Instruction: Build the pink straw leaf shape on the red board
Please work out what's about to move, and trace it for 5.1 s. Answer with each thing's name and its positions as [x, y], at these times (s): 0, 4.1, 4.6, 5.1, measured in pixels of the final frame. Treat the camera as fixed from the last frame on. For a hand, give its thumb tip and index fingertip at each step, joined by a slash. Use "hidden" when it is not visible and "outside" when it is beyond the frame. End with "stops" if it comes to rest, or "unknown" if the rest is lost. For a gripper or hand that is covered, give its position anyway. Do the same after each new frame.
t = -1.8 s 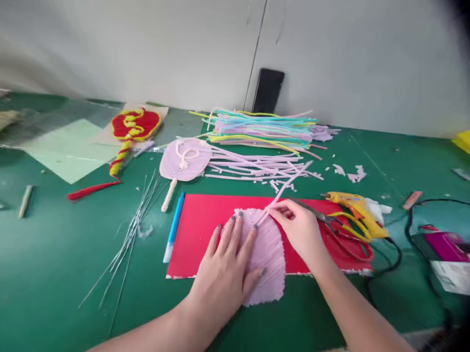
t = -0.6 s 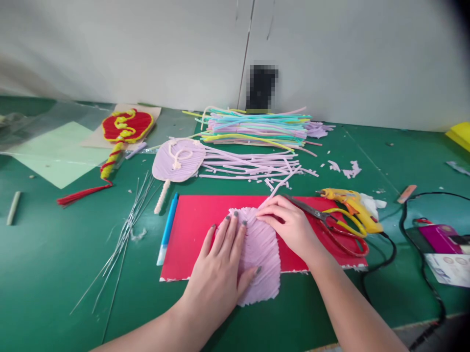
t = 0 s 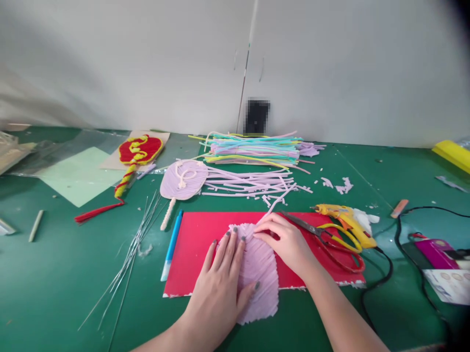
long pink pipe cleaner: [272, 209] [279, 220] stops
right hand: [257, 233]/[255, 234] [246, 141]/[259, 139] [244, 137]/[259, 139] [258, 140]/[268, 135]

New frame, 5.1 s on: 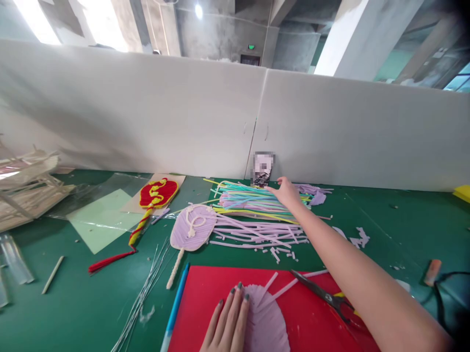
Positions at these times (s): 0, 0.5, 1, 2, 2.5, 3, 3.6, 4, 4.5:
long pink pipe cleaner: [289, 286] [289, 286] [289, 286] [289, 286] [289, 286] [289, 286] [289, 286] [291, 286] [259, 270]
right hand: [267, 187]/[277, 182] [294, 221]/[294, 227] [322, 289]/[317, 278] [327, 310]/[319, 286] [316, 333]/[305, 297] [325, 284]/[320, 276] [325, 284]/[322, 281] [284, 278]/[283, 281] [295, 275]/[278, 288]

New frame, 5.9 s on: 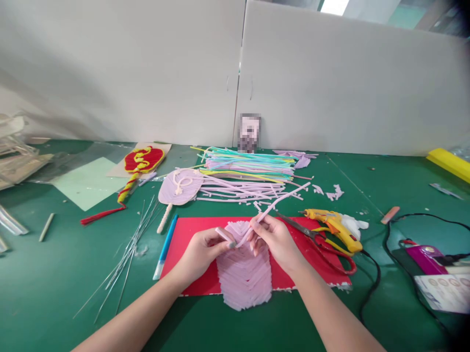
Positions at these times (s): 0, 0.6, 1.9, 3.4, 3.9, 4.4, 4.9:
pink woven leaf shape: [245, 268] [245, 268] [239, 259] [233, 261] [231, 263] [231, 266] [231, 270]
long pink pipe cleaner: [266, 211] [272, 209] [275, 210] [275, 216] [275, 212] [278, 220] [278, 218]
left hand: [235, 243]/[232, 249] [225, 236]/[227, 230] [224, 228]/[221, 232] [223, 225]/[228, 217] [223, 225]/[222, 228] [223, 228]/[222, 229] [228, 232]/[225, 233]
right hand: [252, 221]/[251, 228] [265, 210]/[262, 220] [271, 208]/[267, 217] [258, 218]/[260, 228] [258, 217]/[257, 226] [252, 221]/[250, 223] [250, 224]/[251, 227]

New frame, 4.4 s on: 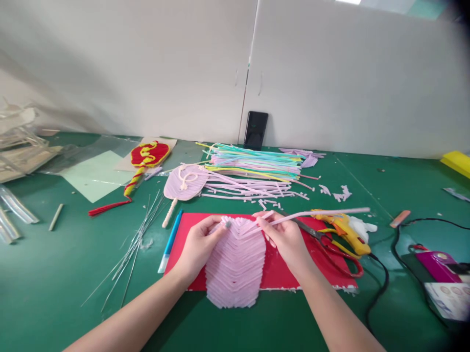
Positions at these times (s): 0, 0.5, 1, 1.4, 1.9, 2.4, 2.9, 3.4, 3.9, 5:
pink woven leaf shape: [236, 263] [236, 267] [236, 266] [235, 265] [236, 270] [235, 269] [237, 268] [236, 267] [244, 269] [244, 269]
long pink pipe cleaner: [283, 219] [284, 217] [281, 214] [280, 215] [281, 214] [279, 213] [273, 212] stops
left hand: [228, 225]/[227, 225] [233, 229]/[229, 230] [230, 229]/[224, 233] [226, 222]/[230, 219] [230, 226]/[231, 229] [226, 223]/[229, 223] [228, 230]/[233, 220] [224, 228]/[227, 224] [245, 274]/[234, 237] [247, 281]/[238, 239]
right hand: [258, 218]/[255, 221] [256, 222]/[256, 225] [257, 223]/[254, 220] [257, 221]/[257, 224] [254, 225]/[250, 222] [253, 224]/[251, 226] [256, 219]/[254, 225] [250, 223]/[253, 227] [249, 222]/[253, 229] [246, 224]/[252, 231]

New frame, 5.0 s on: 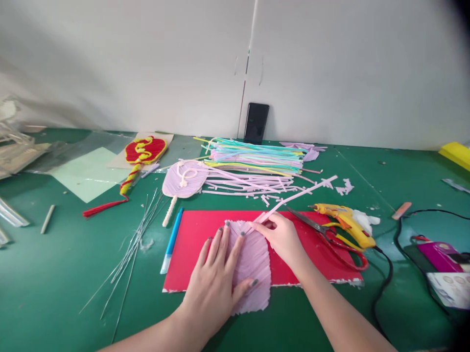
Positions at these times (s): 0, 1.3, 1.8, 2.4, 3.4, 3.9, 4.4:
pink woven leaf shape: [250, 266] [250, 266] [250, 266] [250, 266] [245, 276] stops
long pink pipe cleaner: [278, 206] [275, 220] [275, 220] [275, 220] [267, 227] [280, 219] [280, 219]
yellow hot glue gun: [347, 221] [334, 211] [342, 212] [350, 203] [311, 220] [278, 232] [266, 230]
left hand: [253, 279]/[242, 236] [251, 276]/[243, 238] [250, 273]/[243, 238] [249, 273]/[243, 238] [230, 240]/[231, 244] [218, 232]/[221, 230] [220, 233]/[220, 232]
right hand: [250, 221]/[256, 227] [322, 207]/[322, 213] [336, 218]/[346, 222] [339, 218]/[358, 213] [300, 236]/[316, 226] [280, 251]/[292, 236] [275, 250]/[279, 234]

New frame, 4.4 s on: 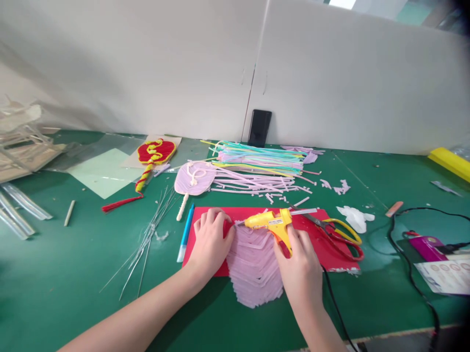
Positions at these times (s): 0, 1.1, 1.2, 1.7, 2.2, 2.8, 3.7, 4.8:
yellow hot glue gun: [272, 223] [271, 224] [271, 224] [277, 230] [284, 234] [291, 235] [294, 229] [296, 225]
right hand: [281, 240]/[285, 226] [282, 240]/[282, 227] [281, 240]/[282, 227] [287, 248]/[288, 234] [294, 254]/[295, 239] [300, 255]/[302, 240] [302, 249]/[305, 232] [304, 243]/[306, 227]

